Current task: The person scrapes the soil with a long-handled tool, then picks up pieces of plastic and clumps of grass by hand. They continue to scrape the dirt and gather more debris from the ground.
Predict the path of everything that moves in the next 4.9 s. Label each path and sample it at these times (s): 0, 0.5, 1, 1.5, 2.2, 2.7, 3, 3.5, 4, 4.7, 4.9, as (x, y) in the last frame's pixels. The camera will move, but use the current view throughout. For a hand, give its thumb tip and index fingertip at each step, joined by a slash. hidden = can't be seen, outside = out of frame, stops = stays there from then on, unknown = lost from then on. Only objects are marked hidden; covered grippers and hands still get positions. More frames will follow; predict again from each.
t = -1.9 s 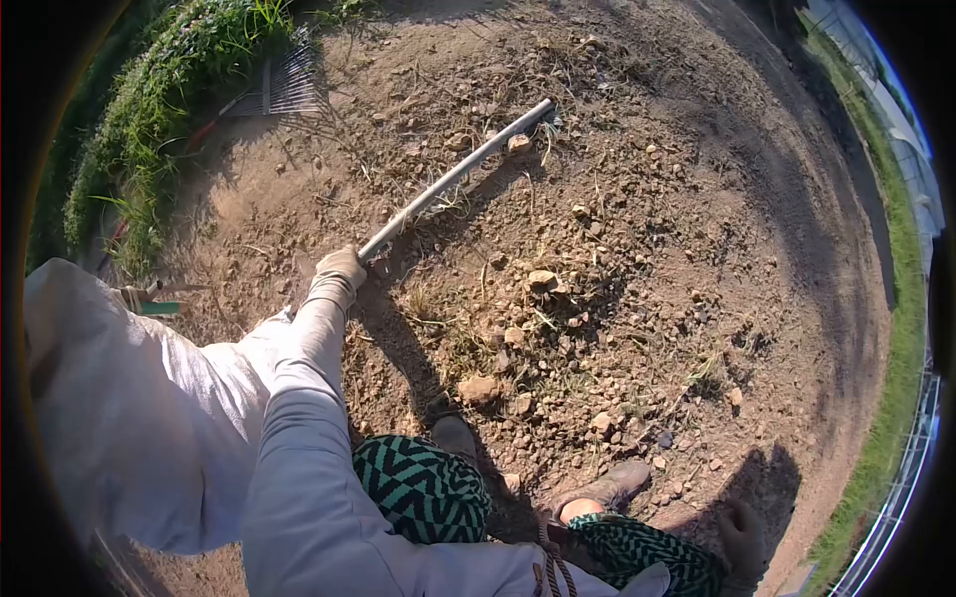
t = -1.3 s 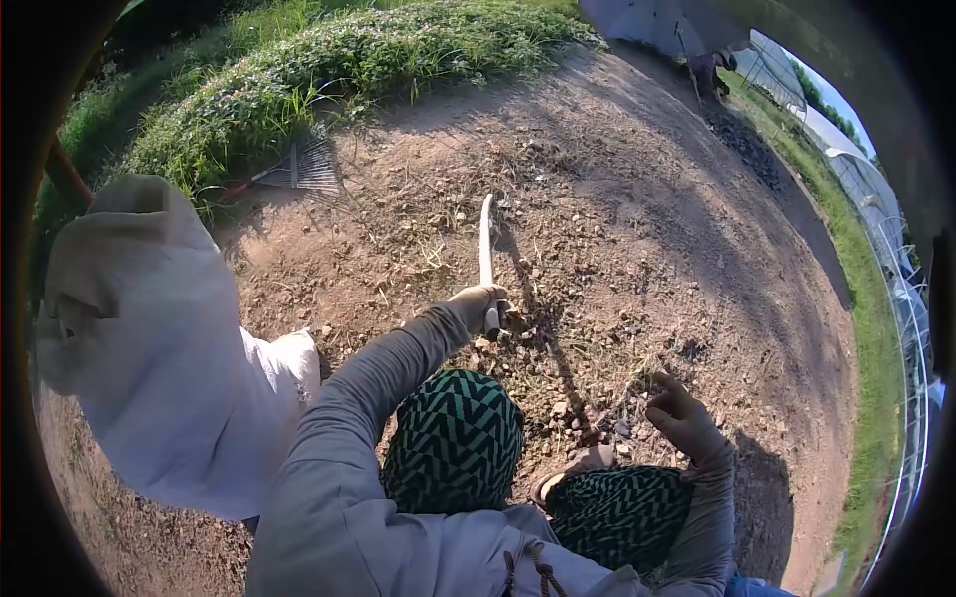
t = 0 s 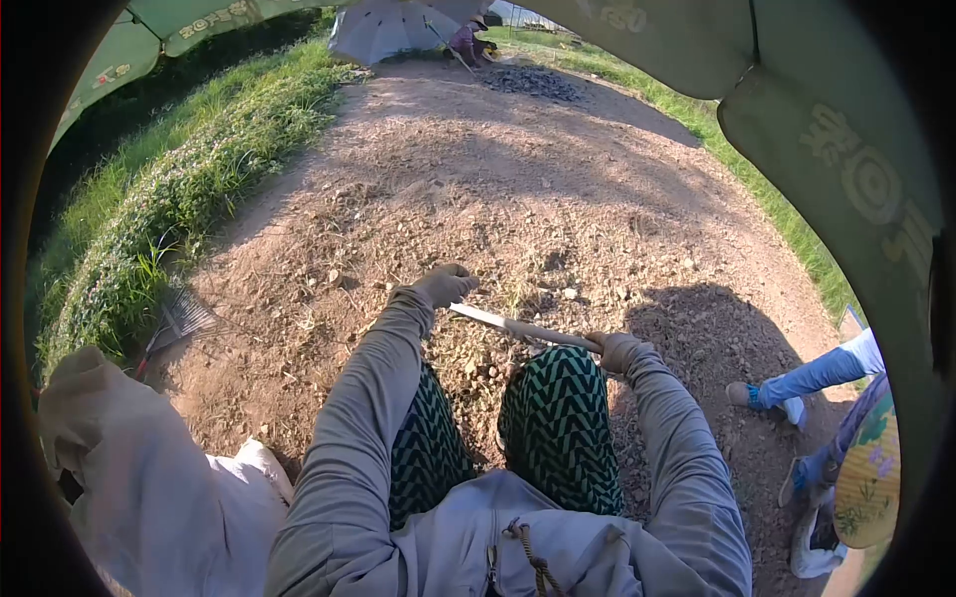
long gray stick tool: (526, 330) (530, 370) (525, 375) (686, 386) (663, 378) (664, 371) (671, 372) (582, 370) (636, 358) (589, 370) (582, 370)
pale dusty plastic scrap: hidden hidden hidden hidden hidden hidden hidden (562, 296) (486, 316) stops
left hand: (476, 278)/(467, 282) (453, 282)/(449, 288) (452, 279)/(446, 283) (475, 277)/(473, 280) (453, 278)/(452, 276) (442, 279)/(439, 279) (415, 281)/(413, 282) (457, 279)/(452, 277) (429, 281)/(425, 285) (440, 318)/(431, 310) (480, 339)/(481, 317)
right hand: (599, 364)/(589, 340) (562, 454)/(564, 444) (559, 448)/(566, 449) (665, 440)/(673, 438) (668, 418)/(678, 398) (659, 420)/(670, 413) (657, 407)/(672, 398) (596, 428)/(604, 403) (638, 412)/(650, 396) (607, 446)/(612, 435) (594, 454)/(596, 446)

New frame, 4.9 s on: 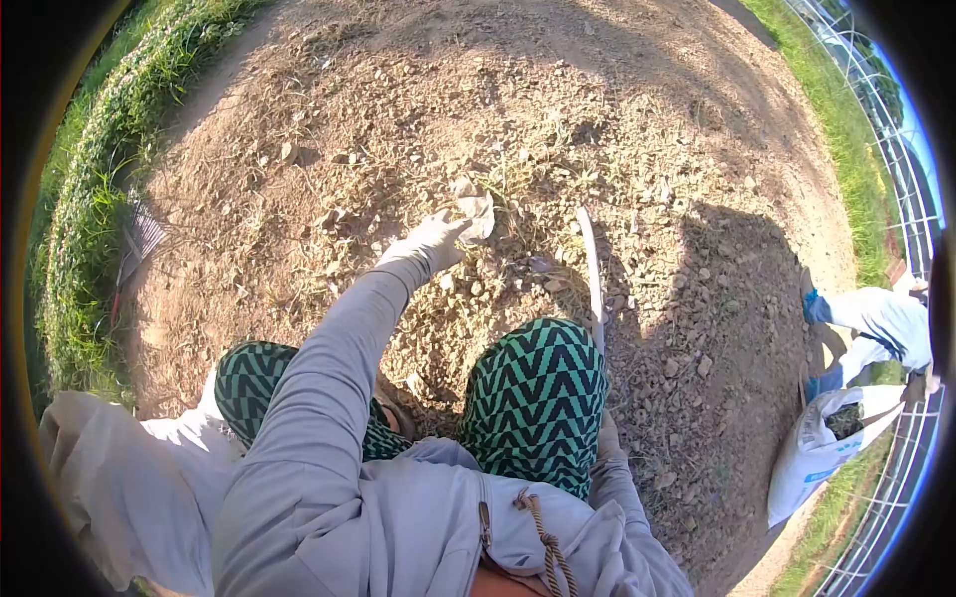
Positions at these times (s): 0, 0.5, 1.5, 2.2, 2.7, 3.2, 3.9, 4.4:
long gray stick tool: (596, 301) (591, 315) (699, 322) (698, 329) (673, 296) (672, 294) (654, 253) (667, 317)
pale dusty plastic scrap: (476, 215) (487, 234) (242, 258) (279, 232) (266, 258) (300, 238) (247, 268) (303, 217)
left hand: (460, 256)/(466, 220) (474, 282)/(476, 248) (258, 220)/(260, 223) (284, 206)/(286, 204) (275, 225)/(277, 231) (307, 218)/(306, 204) (256, 233)/(261, 242) (310, 193)/(309, 190)
right hand: (582, 418)/(589, 403) (569, 455)/(574, 448) (678, 338)/(692, 334) (664, 370)/(685, 355) (653, 304)/(678, 292) (648, 357)/(667, 335) (639, 282)/(661, 255) (633, 384)/(658, 364)

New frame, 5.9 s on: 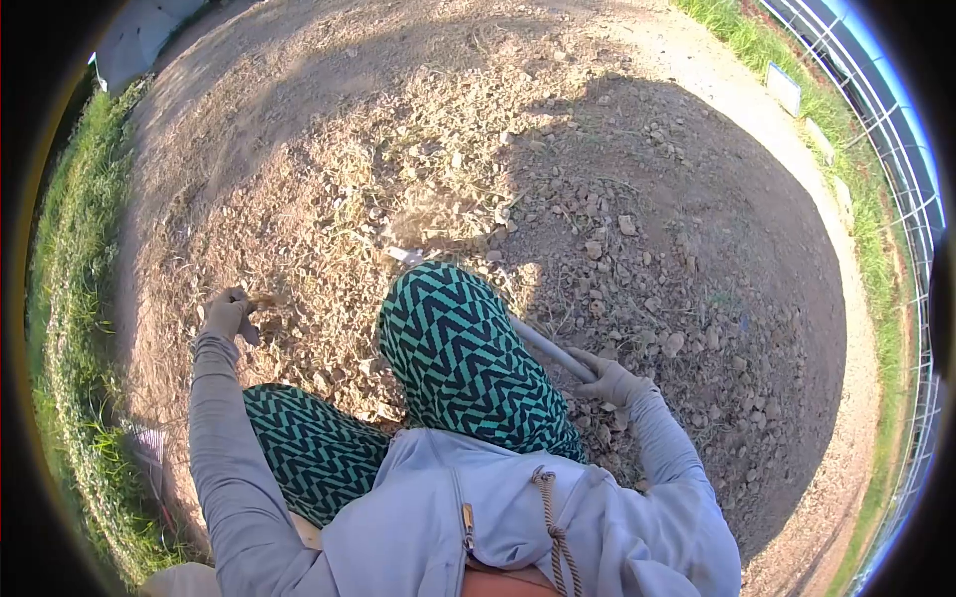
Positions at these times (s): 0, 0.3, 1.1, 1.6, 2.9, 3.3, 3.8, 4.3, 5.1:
long gray stick tool: (520, 328) (534, 301) (624, 204) (549, 261) (708, 371) (648, 343) (691, 310) (689, 325) (678, 302)
pale dusty plastic scrap: (248, 325) (267, 289) hidden hidden hidden hidden hidden hidden hidden
small brownish plastic scrap: (418, 231) (421, 246) (403, 227) (390, 314) (245, 302) (262, 293) (233, 326) (241, 314) (232, 330)
left hand: (243, 300)/(245, 296) (271, 300)/(272, 285) (390, 233)/(400, 220) (391, 299)/(392, 306) (247, 266)/(248, 259) (265, 254)/(263, 251) (232, 290)/(231, 287) (245, 283)/(245, 277) (237, 297)/(234, 295)
right hand: (578, 393)/(572, 347) (606, 392)/(605, 356) (680, 207)/(678, 199) (635, 343)/(642, 323) (674, 425)/(695, 418) (632, 428)/(650, 411) (670, 372)/(685, 361) (669, 379)/(682, 358) (639, 338)/(666, 319)

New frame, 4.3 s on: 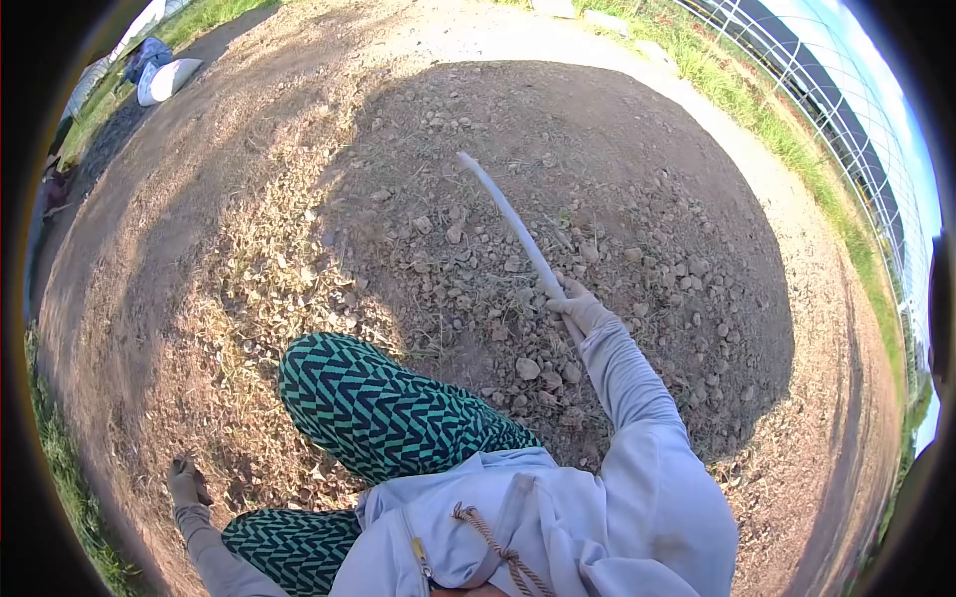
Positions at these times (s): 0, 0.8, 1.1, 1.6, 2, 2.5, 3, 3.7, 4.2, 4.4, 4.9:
long gray stick tool: (533, 252) (519, 242) (447, 263) (563, 204) (461, 259) (620, 219) (509, 242) (627, 241) (643, 225) (628, 231) (582, 283)
small brownish plastic scrap: (200, 487) (201, 503) (204, 486) (207, 529) (206, 505) (211, 541) (204, 492) (206, 497) (208, 507) (207, 505) (216, 444)
dark crumpled plastic strip: hidden hidden hidden hidden hidden hidden (625, 160) (625, 160) (625, 160) (620, 157) (545, 172)
left hand: (189, 461)/(187, 457) (190, 476)/(187, 476) (191, 464)/(189, 462) (190, 504)/(188, 502) (192, 479)/(191, 481) (188, 508)/(189, 510) (192, 466)/(188, 464) (194, 473)/(188, 469) (196, 483)/(186, 471) (194, 481)/(183, 471) (208, 423)/(204, 420)
right hand: (548, 306)/(551, 282) (507, 294)/(520, 263) (492, 338)/(495, 300) (546, 240)/(555, 230) (497, 328)/(499, 295) (593, 237)/(601, 232) (532, 314)/(538, 281) (613, 289)/(629, 270) (625, 256)/(636, 248) (614, 274)/(633, 255) (592, 356)/(604, 316)

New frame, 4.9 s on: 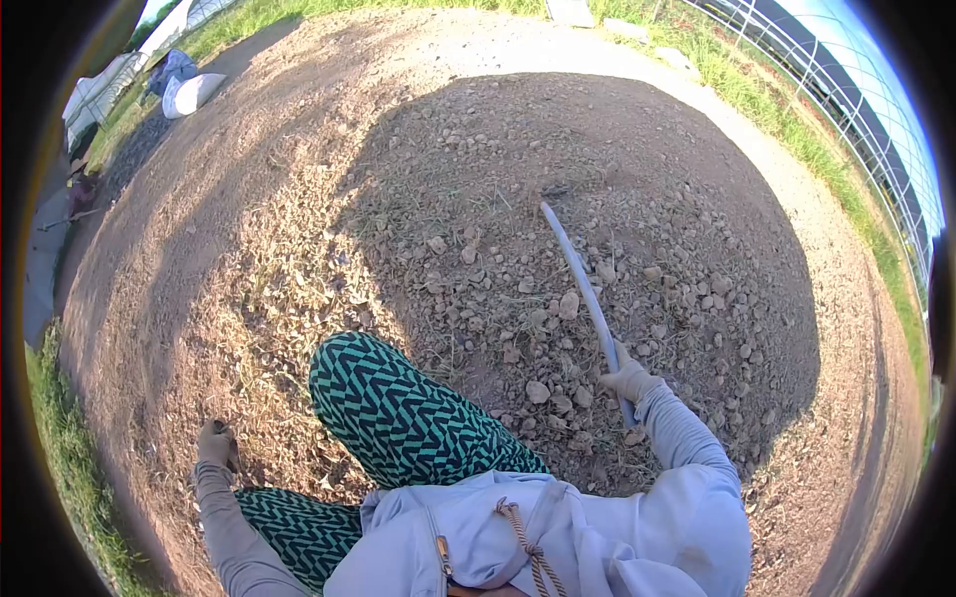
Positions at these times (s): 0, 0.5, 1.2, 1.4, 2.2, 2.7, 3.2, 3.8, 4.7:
long gray stick tool: (593, 306) (460, 393) (401, 297) (395, 290) (466, 332) (659, 272) (676, 264) (614, 259) (549, 286)
dark crumpled plastic strip: (554, 193) (319, 334) (280, 339) (284, 334) (233, 406) (223, 455) (223, 466) (224, 425) (225, 414)
left hand: (224, 428)/(220, 426) (239, 446)/(231, 437) (291, 379)/(296, 350) (302, 358)/(303, 325) (230, 406)/(228, 400) (215, 442)/(211, 430) (213, 457)/(206, 443) (214, 409)/(208, 391) (213, 399)/(205, 386)
right hand: (600, 382)/(615, 340) (550, 420)/(523, 388) (467, 218)/(457, 213) (451, 198)/(443, 194) (549, 294)/(545, 288) (653, 342)/(666, 336) (647, 280)/(654, 277) (606, 342)/(626, 318) (569, 375)/(581, 339)

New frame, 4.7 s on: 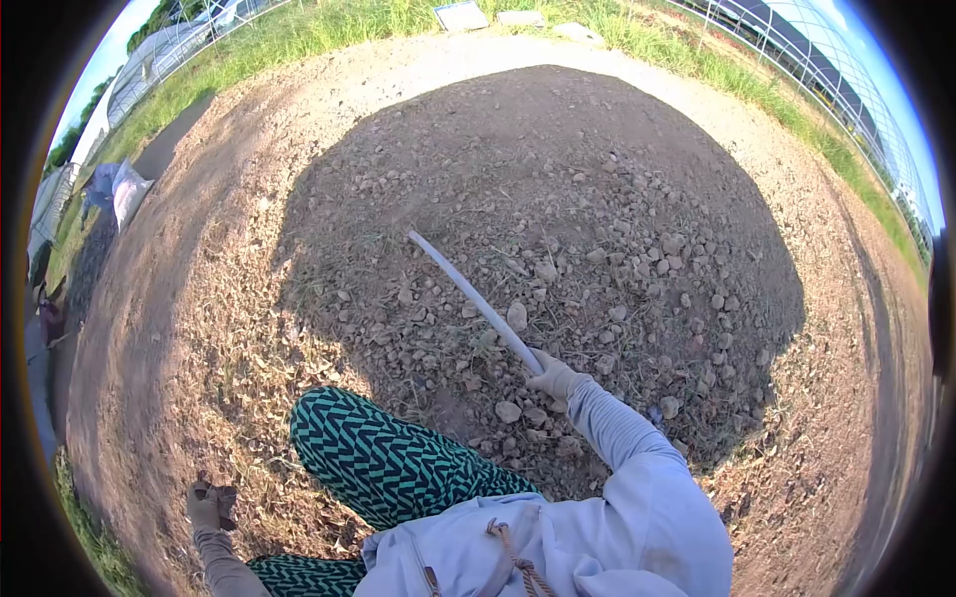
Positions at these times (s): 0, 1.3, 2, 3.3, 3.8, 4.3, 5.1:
long gray stick tool: (481, 304) (587, 234) (635, 247) (592, 255) (540, 354) (618, 358) (654, 397)
dark crumpled plastic strip: (224, 503) (203, 510) (216, 534) (174, 487) (260, 340) (320, 279) (459, 278)
gray plastic film scrap: hidden hidden hidden (552, 212) (514, 234) stops
left hand: (211, 492)/(202, 482) (189, 495)/(179, 482) (203, 520)/(193, 508) (160, 477)/(148, 461) (252, 334)/(252, 321) (321, 281)/(315, 253) (452, 272)/(460, 260)
right hand: (526, 386)/(529, 346) (624, 322)/(632, 285) (645, 307)/(653, 272) (598, 340)/(614, 303) (562, 449)/(575, 401) (615, 469)/(628, 455) (627, 505)/(637, 502)

